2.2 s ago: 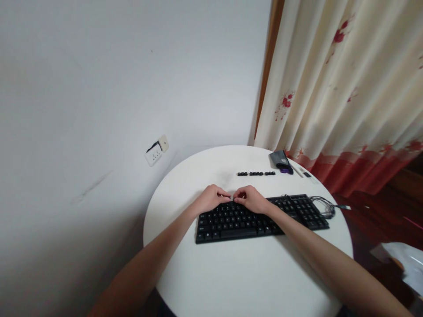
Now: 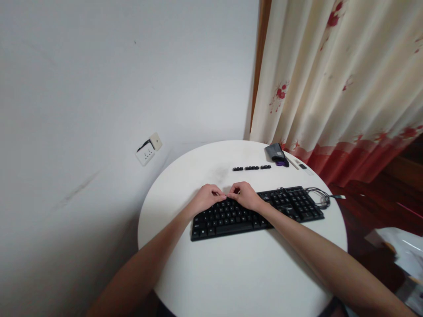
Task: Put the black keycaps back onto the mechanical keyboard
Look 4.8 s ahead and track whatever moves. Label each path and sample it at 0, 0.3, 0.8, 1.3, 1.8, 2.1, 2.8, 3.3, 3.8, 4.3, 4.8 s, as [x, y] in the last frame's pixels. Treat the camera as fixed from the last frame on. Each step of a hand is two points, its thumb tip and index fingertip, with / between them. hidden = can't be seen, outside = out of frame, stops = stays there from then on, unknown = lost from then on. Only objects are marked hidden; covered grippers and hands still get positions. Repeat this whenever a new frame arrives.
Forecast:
black keycap: [235, 169] [235, 169] [235, 169] [235, 169] [235, 169] [235, 169] [235, 169] [235, 169] [232, 168] [227, 187] [230, 189]
black keycap: [238, 169] [238, 169] [238, 169] [238, 169] [238, 169] [238, 169] [238, 169] [238, 169] [236, 168] [234, 187] [234, 189]
left hand: [226, 197]/[224, 199] [226, 197]/[224, 201] [226, 198]/[223, 202] [226, 196]/[223, 201] [237, 223]/[238, 196] [237, 240]/[240, 196] [222, 188]/[222, 178] [234, 169]/[236, 166] [232, 171]/[234, 171] [228, 189]/[229, 188] [230, 192]/[232, 191]
right hand: [228, 195]/[230, 197] [228, 196]/[231, 199] [229, 197]/[232, 198] [229, 196]/[232, 198] [240, 185]/[242, 191] [242, 185]/[243, 191] [252, 176]/[251, 180] [243, 167]/[242, 165] [237, 168]/[235, 171] [234, 187]/[233, 187] [235, 191]/[234, 191]

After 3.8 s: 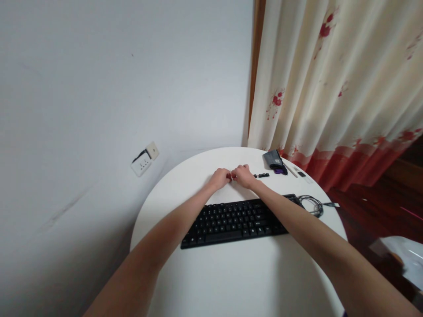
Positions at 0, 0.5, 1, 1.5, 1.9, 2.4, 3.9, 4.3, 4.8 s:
black keycap: [229, 177] [224, 199] [228, 201] [227, 204] hidden hidden hidden hidden hidden
black keycap: [233, 177] [231, 199] [231, 201] [231, 204] hidden hidden hidden hidden hidden
left hand: [230, 180]/[232, 180] [225, 201]/[227, 199] [228, 204]/[230, 203] [228, 205]/[231, 204] [225, 206]/[231, 206] [220, 209]/[231, 208] [226, 185]/[229, 181] [240, 177]/[241, 173] [237, 181]/[239, 181]
right hand: [234, 177]/[233, 180] [231, 198]/[230, 198] [232, 202]/[231, 203] [232, 204]/[230, 205] [237, 203]/[231, 205] [243, 204]/[233, 207] [255, 174]/[252, 172] [248, 176]/[246, 173] [245, 177]/[242, 177]

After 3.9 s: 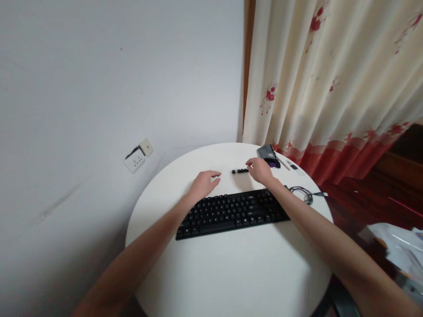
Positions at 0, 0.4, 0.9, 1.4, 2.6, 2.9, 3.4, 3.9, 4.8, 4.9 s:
black keycap: [233, 172] [234, 171] [230, 174] [230, 192] [233, 196] hidden hidden hidden hidden hidden
black keycap: [239, 171] [239, 171] [238, 171] [236, 191] [237, 195] hidden hidden hidden hidden hidden
left hand: [219, 179]/[222, 175] [233, 171]/[234, 168] [231, 176]/[232, 175] [230, 193]/[231, 192] [232, 198]/[234, 200] [233, 204]/[234, 201] [234, 207]/[234, 201] [231, 198]/[234, 195] [241, 173]/[243, 173] [242, 173]/[242, 174]
right hand: [248, 167]/[245, 166] [241, 170]/[240, 167] [238, 171]/[236, 171] [237, 191]/[235, 190] [237, 195]/[235, 197] [240, 197]/[234, 199] [241, 201]/[235, 202] [240, 190]/[238, 192] [245, 171]/[245, 172] [245, 171]/[245, 172]

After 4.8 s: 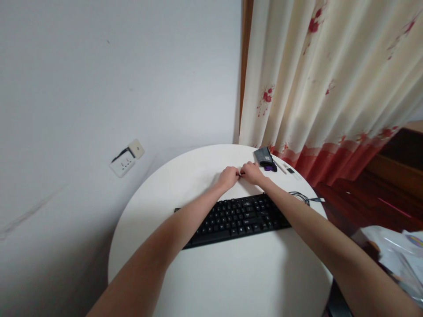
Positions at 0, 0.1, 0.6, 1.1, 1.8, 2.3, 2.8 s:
black keycap: [239, 174] [239, 175] [241, 176] [237, 194] [233, 195] [240, 197] [239, 199]
black keycap: [242, 173] [242, 174] [255, 169] [249, 185] [245, 190] [244, 197] [242, 198]
left hand: [238, 177]/[240, 177] [238, 177]/[238, 178] [241, 178]/[242, 176] [239, 198]/[243, 192] [233, 198]/[240, 192] [239, 199]/[242, 196] [239, 199]/[244, 199]
right hand: [242, 175]/[242, 175] [242, 175]/[242, 176] [255, 169]/[255, 167] [248, 186]/[247, 183] [245, 192]/[244, 189] [243, 197]/[244, 198] [243, 198]/[244, 200]

